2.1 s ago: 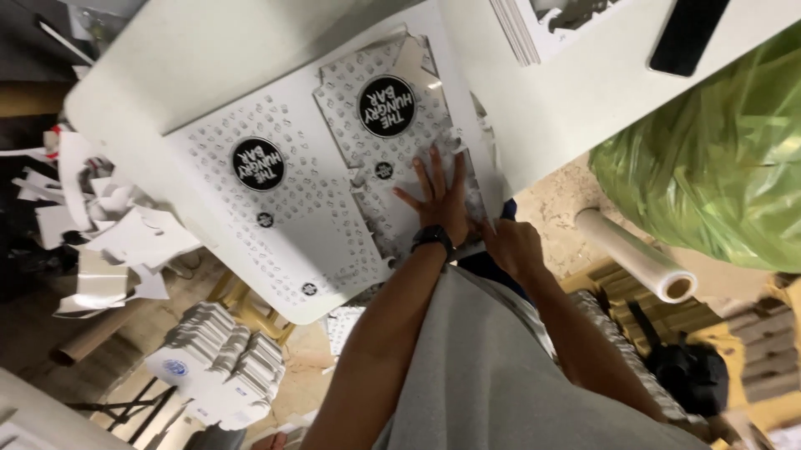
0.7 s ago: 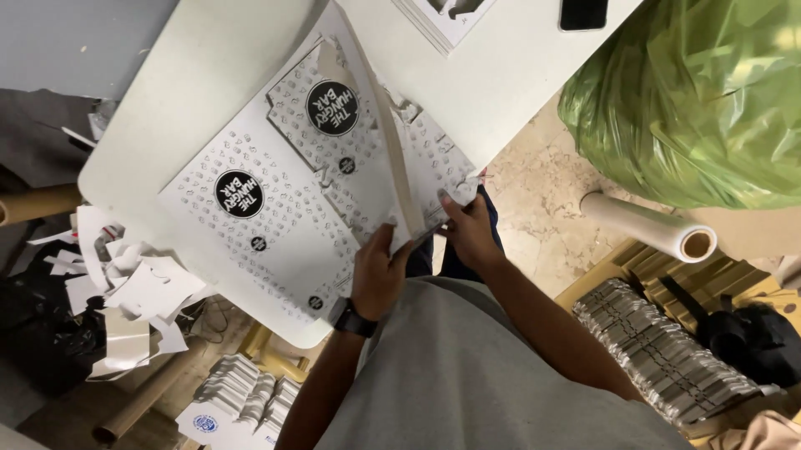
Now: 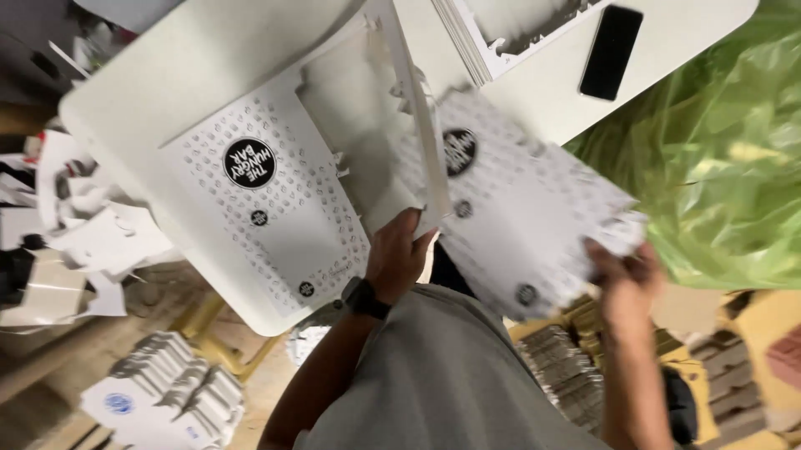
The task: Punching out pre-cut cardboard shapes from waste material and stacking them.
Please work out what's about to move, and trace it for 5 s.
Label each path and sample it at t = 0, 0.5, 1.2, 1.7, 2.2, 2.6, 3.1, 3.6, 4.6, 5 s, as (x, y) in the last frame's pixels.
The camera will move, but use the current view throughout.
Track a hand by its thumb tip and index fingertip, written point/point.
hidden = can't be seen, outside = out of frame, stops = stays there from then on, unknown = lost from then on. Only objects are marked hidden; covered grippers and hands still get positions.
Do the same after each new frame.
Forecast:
bunch of printed Hungry Bar box blanks: (513, 202) (710, 315) (493, 238) (398, 369) (340, 383) stops
bunch of printed Hungry Bar box blanks: (273, 202) (273, 202) (273, 202) (273, 202) (273, 202) (280, 196) (328, 199) (334, 215) (326, 211) (326, 211)
bunch of white die-cut cardboard frames: (328, 162) (332, 176) (332, 176) (332, 176) (332, 176) (332, 164) (356, 146) (359, 164) (335, 159) (335, 159)
left hand: (436, 225)/(421, 227) (499, 223)/(466, 150) (426, 376)/(404, 376) outside outside (306, 288)/(282, 290) (365, 268)/(350, 282) (336, 272)/(327, 274) (254, 207)/(267, 223) (269, 206)/(277, 225)
right hand: (588, 240)/(605, 232) outside (477, 170)/(440, 161) (384, 373)/(368, 350) (389, 314)/(381, 294) (432, 197)/(428, 185) (357, 141)/(360, 120) (361, 154)/(353, 132) (273, 219)/(297, 217) (299, 224)/(316, 211)

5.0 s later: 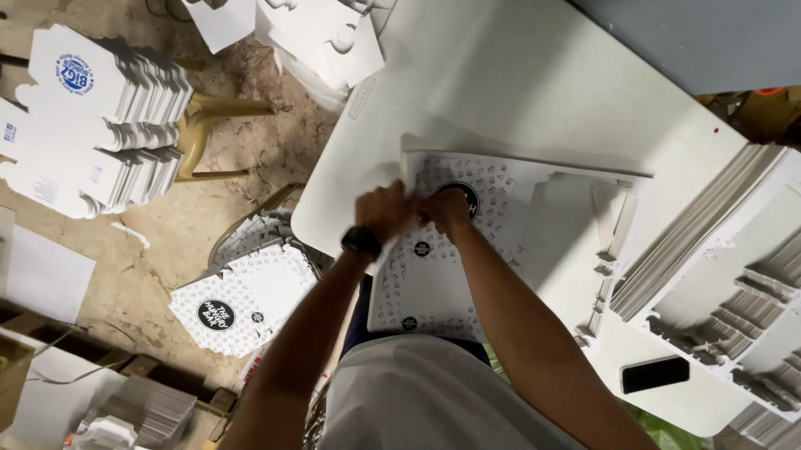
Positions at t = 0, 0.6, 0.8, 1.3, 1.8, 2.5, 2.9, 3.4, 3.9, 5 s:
bunch of white die-cut cardboard frames: (513, 254) (523, 250) (514, 259) (516, 249) (513, 233) (545, 232) (530, 241) (514, 262) (505, 275) (490, 264)
left hand: (426, 198)/(401, 204) (435, 231)/(427, 230) (426, 203)/(412, 197) (416, 206)/(412, 199) (400, 182)/(404, 223) (404, 227)/(405, 273) (392, 210)/(403, 228) (399, 271)/(378, 259) (399, 295)/(379, 278) (404, 300)/(402, 305)
right hand: (406, 215)/(425, 223) (414, 197)/(422, 202) (414, 204)/(419, 225) (404, 248)/(417, 259) (403, 247)/(417, 263) (400, 252)/(416, 271) (401, 245)/(415, 269) (407, 277)/(417, 294) (401, 296)/(413, 306) (412, 335)/(429, 331)

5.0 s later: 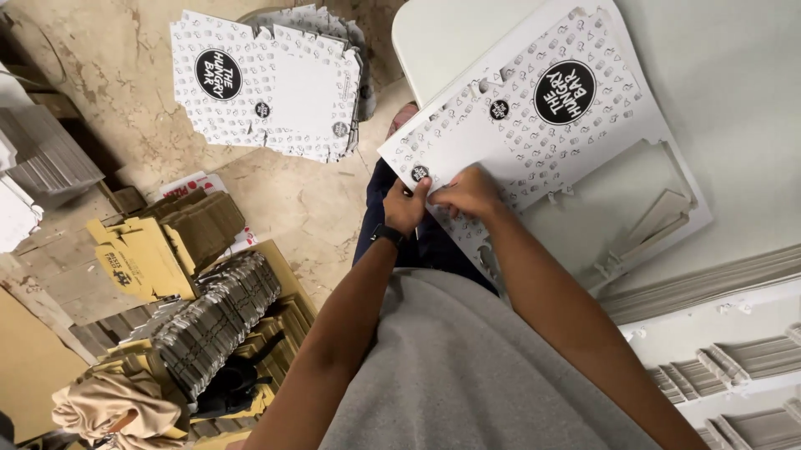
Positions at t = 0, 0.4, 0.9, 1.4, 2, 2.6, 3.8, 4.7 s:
bunch of printed Hungry Bar box blanks: (519, 119) (527, 115) (543, 100) (541, 103) (544, 103) (545, 99) (539, 108) (534, 109)
bunch of white die-cut cardboard frames: (551, 181) (561, 175) (574, 163) (567, 171) (569, 169) (567, 167) (563, 173) (571, 169)
left hand: (428, 174)/(413, 183) (438, 176)/(425, 186) (455, 175)/(440, 191) (445, 160)/(421, 166) (440, 158)/(424, 170) (445, 147)/(421, 154) (412, 130)/(394, 126) (449, 113)/(422, 105)
right hand: (428, 202)/(445, 209) (436, 191)/(456, 202) (444, 173)/(463, 180) (443, 179)/(457, 186) (437, 165)/(455, 182) (447, 158)/(458, 177) (424, 120)/(432, 142) (428, 115)/(430, 141)

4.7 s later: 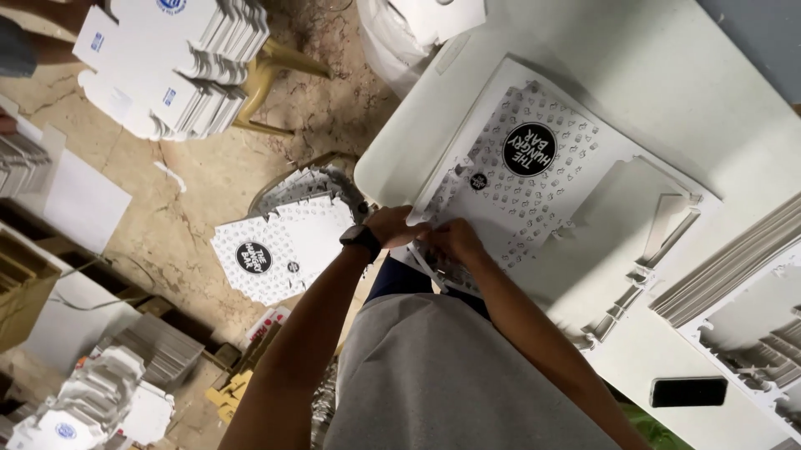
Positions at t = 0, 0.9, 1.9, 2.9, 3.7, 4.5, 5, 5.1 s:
bunch of white die-cut cardboard frames: (557, 222) (559, 199) (561, 214) stops
left hand: (434, 226)/(413, 221) (426, 221)/(404, 225) (418, 220)/(406, 231) (425, 231)/(409, 239) (446, 240)/(434, 245) (438, 224)/(416, 188) (588, 166)/(530, 115) (591, 164)/(530, 112)
right hand: (419, 235)/(430, 252) (417, 239)/(428, 248) (413, 241)/(429, 253) (436, 238)/(434, 245) (432, 240)/(434, 247) (580, 181)/(601, 182) (598, 165)/(597, 175) (598, 163)/(600, 178)

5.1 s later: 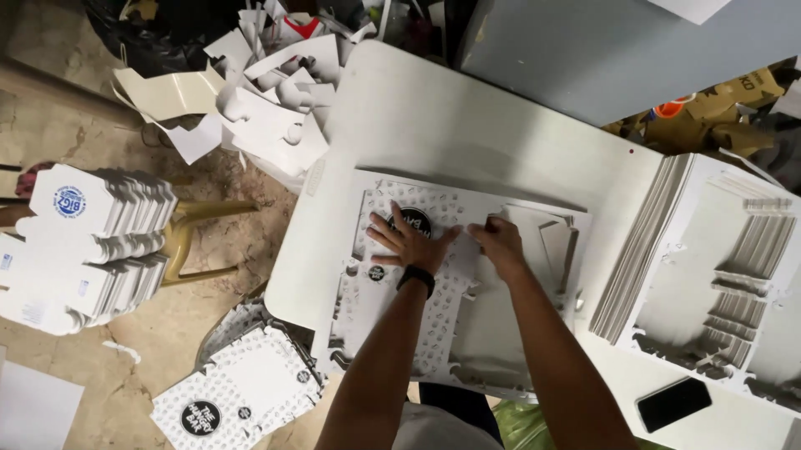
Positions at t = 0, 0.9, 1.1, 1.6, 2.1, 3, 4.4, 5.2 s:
bunch of printed Hungry Bar box blanks: (403, 273) (402, 270) (402, 274) (398, 275) (397, 278) (387, 280) stops
bunch of white die-cut cardboard frames: (461, 283) (470, 265) (471, 266) (472, 280) (470, 273) (493, 348) (440, 289) (442, 298)
left hand: (458, 229)/(390, 205) (448, 287)/(423, 227) (446, 286)/(422, 229) (447, 294)/(409, 249) (445, 310)/(433, 237) (438, 291)/(426, 238) (416, 389)/(429, 315) (418, 386)/(430, 314)
right hand: (468, 224)/(477, 235) (476, 226)/(463, 248) (494, 224)/(459, 251) (502, 263)/(473, 295) (507, 235)/(466, 247) (586, 393)/(519, 421) (444, 383)/(414, 372) (429, 378)/(402, 403)

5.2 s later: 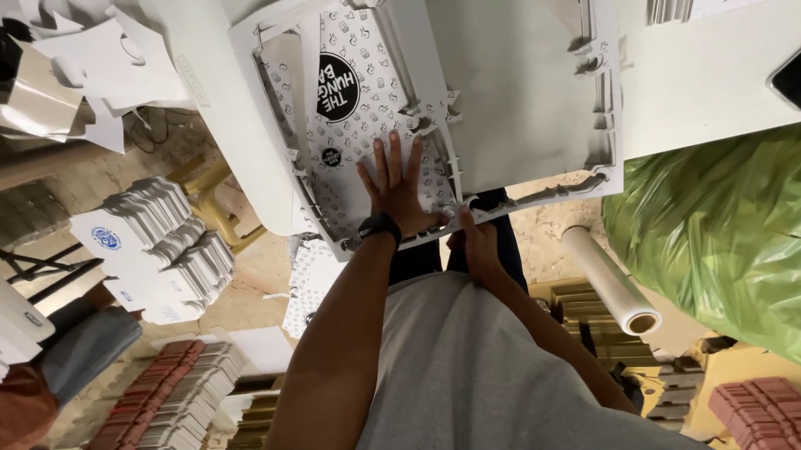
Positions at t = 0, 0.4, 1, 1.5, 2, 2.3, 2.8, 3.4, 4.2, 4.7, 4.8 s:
bunch of white die-cut cardboard frames: (432, 110) (432, 112) (431, 114) (430, 103) (438, 102) (428, 99) (431, 96) (425, 103) (420, 99) stops
left hand: (448, 218)/(417, 138) (449, 220)/(416, 138) (447, 217)/(412, 135) (453, 209)/(411, 130) (451, 209)/(412, 130) (447, 212)/(414, 130) (443, 208)/(412, 132) (439, 209)/(413, 133) (308, 175)/(292, 138) (311, 168)/(295, 132) (314, 168)/(301, 135)
right hand: (462, 203)/(450, 240) (459, 212)/(454, 213) (441, 212)/(454, 211) (474, 195)/(457, 205) (480, 197)/(465, 215) (473, 197)/(459, 209) (461, 196)/(463, 197) (459, 206)/(473, 190) (463, 196)/(475, 223) (475, 204)/(478, 219) (485, 213)/(489, 220)

